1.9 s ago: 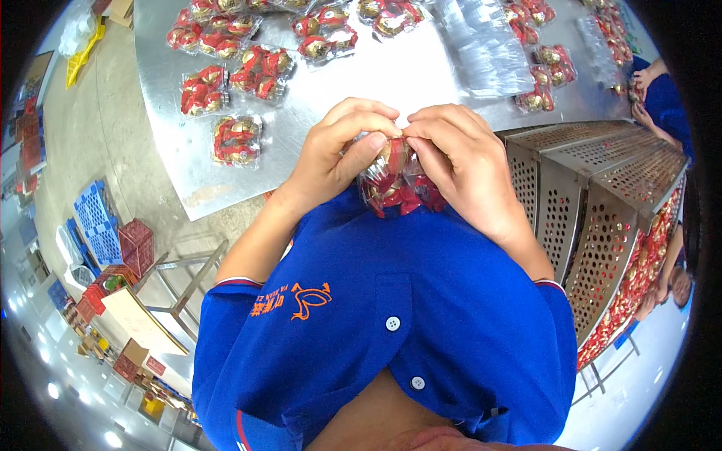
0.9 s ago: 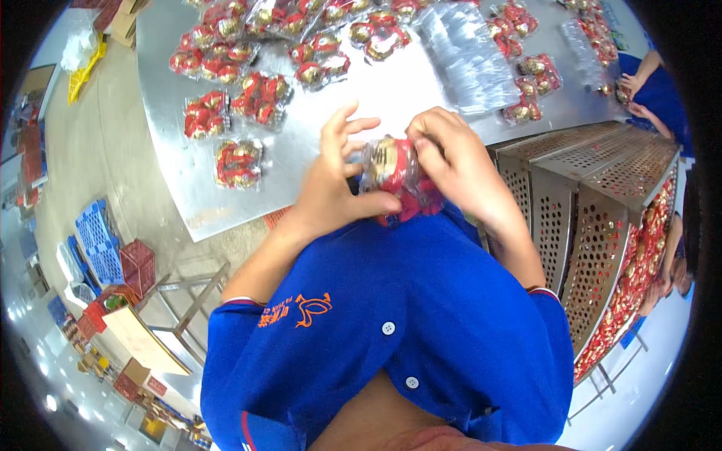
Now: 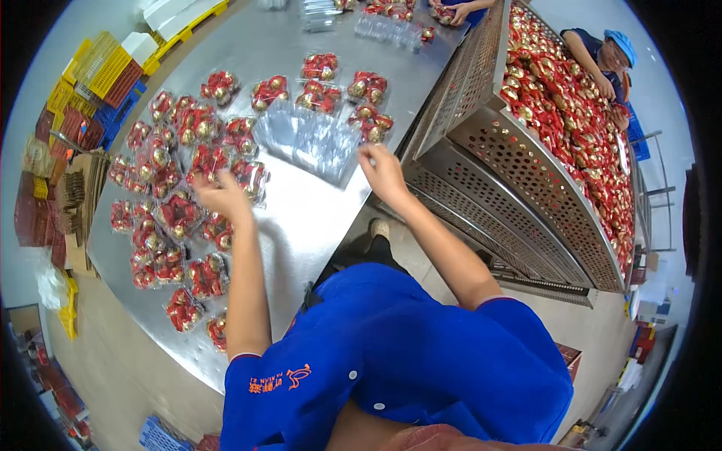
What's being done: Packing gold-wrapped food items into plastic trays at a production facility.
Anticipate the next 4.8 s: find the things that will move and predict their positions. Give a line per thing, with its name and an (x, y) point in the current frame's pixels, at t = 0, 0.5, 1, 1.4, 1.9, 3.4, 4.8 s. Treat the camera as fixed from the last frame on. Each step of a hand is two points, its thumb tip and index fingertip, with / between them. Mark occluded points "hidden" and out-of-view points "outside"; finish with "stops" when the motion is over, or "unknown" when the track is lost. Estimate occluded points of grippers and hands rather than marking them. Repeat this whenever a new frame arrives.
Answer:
clear plastic clamshell tray: hidden (317, 142) (314, 137) (307, 148) (323, 131) (299, 236) (300, 233)
left hand: (231, 165)/(213, 171) (318, 154)/(292, 156) (293, 152)/(283, 158) (291, 185)/(278, 179) (317, 143)/(304, 140) (253, 260)/(249, 266) (293, 237)/(269, 238)
right hand: (362, 158)/(362, 151) (336, 125)/(340, 121) (343, 121)/(347, 113) (337, 152)/(341, 146) (360, 119)/(362, 121) (546, 133)/(550, 121) (550, 166)/(541, 146)

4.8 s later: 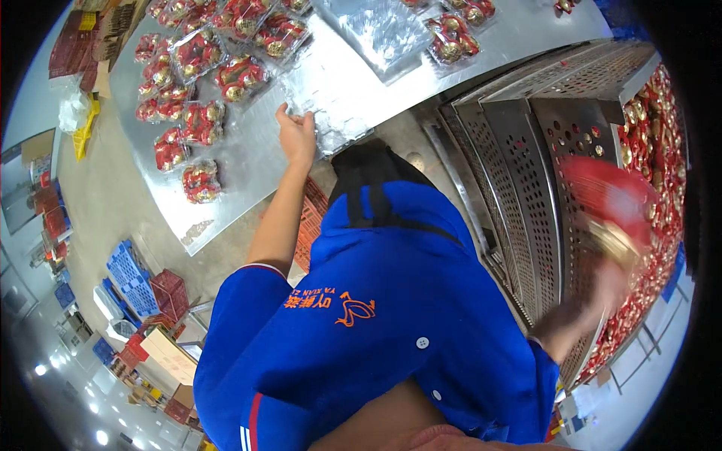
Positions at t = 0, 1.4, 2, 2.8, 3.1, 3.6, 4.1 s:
clear plastic clamshell tray: (322, 113) (310, 129) (312, 131) (330, 120) (470, 169) (321, 126) hidden
gold egg in red wrapper: (609, 225) (298, 106) (303, 109) (331, 100) (483, 153) (320, 100) hidden
left hand: (310, 113)/(285, 104) (279, 127)/(274, 115) (282, 128)/(276, 114) (320, 104)/(313, 99) (455, 219)/(466, 222) (300, 101)/(300, 98) (307, 110)/(302, 99)
right hand: (612, 231)/(618, 202) (294, 96)/(299, 95) (304, 102)/(309, 95) (336, 107)/(337, 88) (485, 168)/(492, 147) (326, 105)/(324, 92) (300, 117)/(298, 106)

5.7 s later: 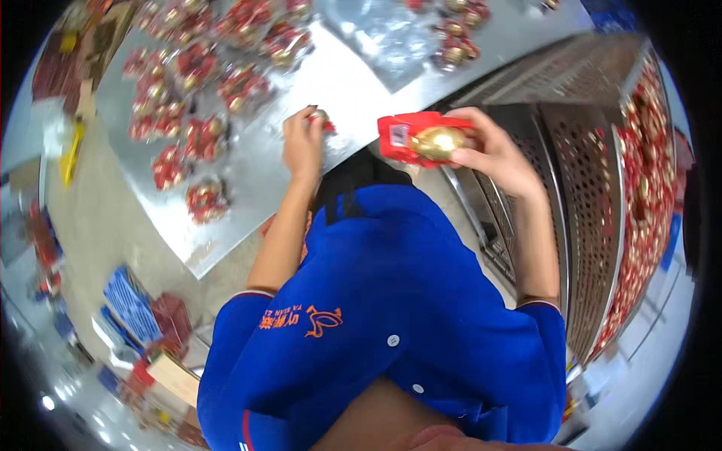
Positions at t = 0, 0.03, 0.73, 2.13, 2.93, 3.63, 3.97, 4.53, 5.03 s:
clear plastic clamshell tray: (316, 133) (313, 137) (316, 156) (301, 135) (285, 139) (318, 138) (327, 127) (323, 129) (292, 131)
gold egg in red wrapper: (322, 120) (319, 121) (310, 128) (300, 120) (276, 137) (266, 151) hidden hidden hidden
gold egg in red wrapper: (432, 141) (408, 136) (321, 147) hidden hidden hidden hidden hidden hidden
gold egg in red wrapper: hidden hidden hidden hidden (645, 104) (303, 109) (313, 105) (309, 112) hidden
left hand: (312, 125)/(304, 115) (315, 124)/(308, 115) (313, 131)/(305, 123) (290, 144)/(297, 113) (286, 140)/(281, 135) (308, 152)/(306, 147) (314, 146)/(314, 143) (310, 135)/(299, 120) (303, 131)/(289, 118)
right hand: (468, 156)/(457, 117) (435, 148)/(425, 118) (336, 151)/(335, 140) (631, 94)/(633, 83) (658, 115)/(651, 106) (305, 94)/(305, 93) (315, 103)/(311, 94) (314, 107)/(301, 92) (299, 127)/(295, 108)

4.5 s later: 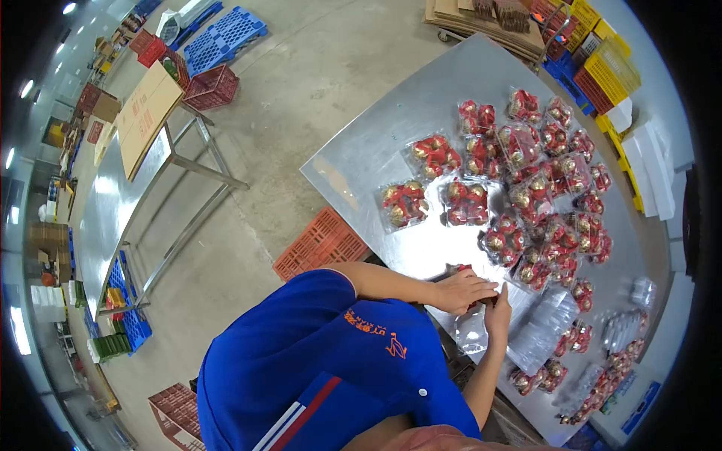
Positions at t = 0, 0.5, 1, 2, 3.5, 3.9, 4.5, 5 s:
clear plastic clamshell tray: (474, 310) (476, 288) (465, 295) (458, 308) stops
gold egg in red wrapper: hidden hidden hidden outside (502, 283) (495, 285) (500, 286) (500, 300)
left hand: (473, 305)/(488, 299) (473, 295)/(485, 283) (479, 283)/(482, 271) (467, 298)/(475, 293) (464, 306)/(475, 301) (463, 305)/(476, 300) (466, 302)/(482, 287) (471, 301)/(495, 279)
right hand: (488, 298)/(498, 284) (479, 295)/(492, 289) outside outside (495, 285)/(504, 270) (486, 291)/(494, 281) (488, 287)/(499, 275) (447, 340)/(460, 335)

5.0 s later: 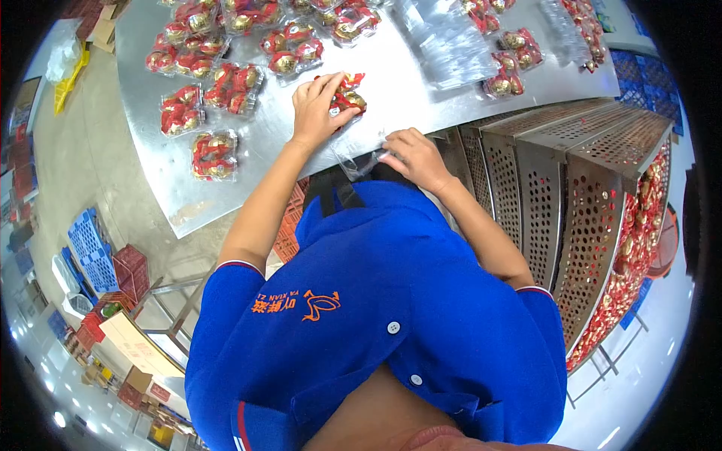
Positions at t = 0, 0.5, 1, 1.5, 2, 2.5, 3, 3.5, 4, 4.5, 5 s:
clear plastic clamshell tray: (352, 126) (350, 116) (339, 111) (334, 110) (336, 115) (335, 114) (333, 109) (335, 111) stops
gold egg in red wrapper: hidden hidden (331, 93) (321, 95) (316, 96) (318, 98) (321, 104) (322, 106) (322, 107) (328, 110) (321, 109)
gold egg in red wrapper: hidden hidden hidden (333, 123) (333, 123) (333, 123) (341, 133) (343, 136) (345, 139) (349, 138) (340, 136)
gold egg in red wrapper: (353, 103) (352, 105) (343, 105) (343, 105) (343, 105) (343, 105) (352, 113) (356, 118) stops
gold egg in red wrapper: (351, 82) (351, 82) (339, 87) (340, 84) (341, 86) (340, 88) (344, 92) hidden hidden hidden (349, 97)
left hand: (356, 110)/(339, 74) (359, 116)/(353, 85) (357, 121)/(329, 75) (350, 121)/(318, 75) (315, 100)/(312, 87) (317, 101)/(318, 94) (305, 99)/(318, 98) (324, 94)/(324, 92) (327, 107)/(310, 78) (321, 127)/(323, 131) (318, 128)/(322, 130)
right hand: (386, 159)/(387, 141) (370, 131)/(369, 93) (354, 98)/(348, 82) (338, 94)/(352, 86) (341, 94)/(348, 77) (373, 110)/(347, 89) (365, 93)/(357, 84) (341, 87)/(346, 85) (339, 88)/(340, 87) (337, 93)/(338, 95) (356, 85)/(358, 89)

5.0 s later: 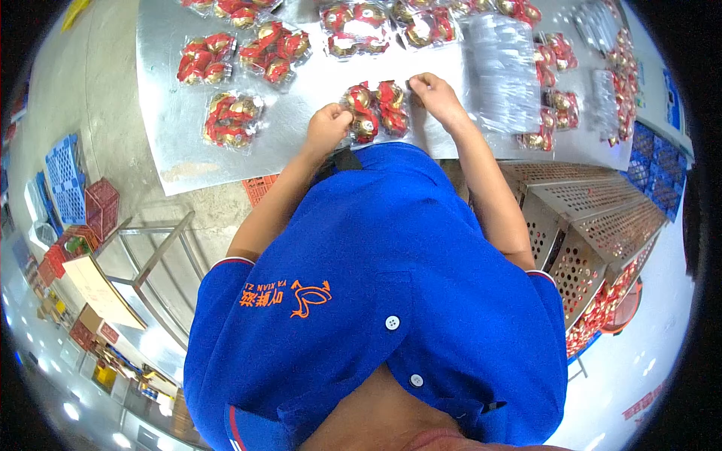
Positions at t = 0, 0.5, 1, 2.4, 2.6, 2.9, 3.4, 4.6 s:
clear plastic clamshell tray: (376, 110) (453, 145) (443, 205) (263, 12) stops
gold egg in red wrapper: hidden hidden hidden hidden hidden hidden (556, 346) (579, 355)
empty clear plastic tray: hidden hidden hidden hidden hidden (505, 85) (502, 80) (537, 91)
left hand: (349, 117)/(351, 119) (373, 128)/(379, 103) (417, 234)/(426, 144) (205, 5)/(169, 28) (384, 35)/(380, 22) (499, 106)/(508, 77) (478, 94)/(509, 54) (509, 126)/(509, 118)
right hand: (402, 86)/(400, 89) (483, 115)/(469, 103) (447, 184)/(443, 164) (572, 294)/(587, 291) (579, 355)/(587, 352) (550, 347)/(556, 344) (546, 354)/(551, 353) (577, 368)/(586, 353)

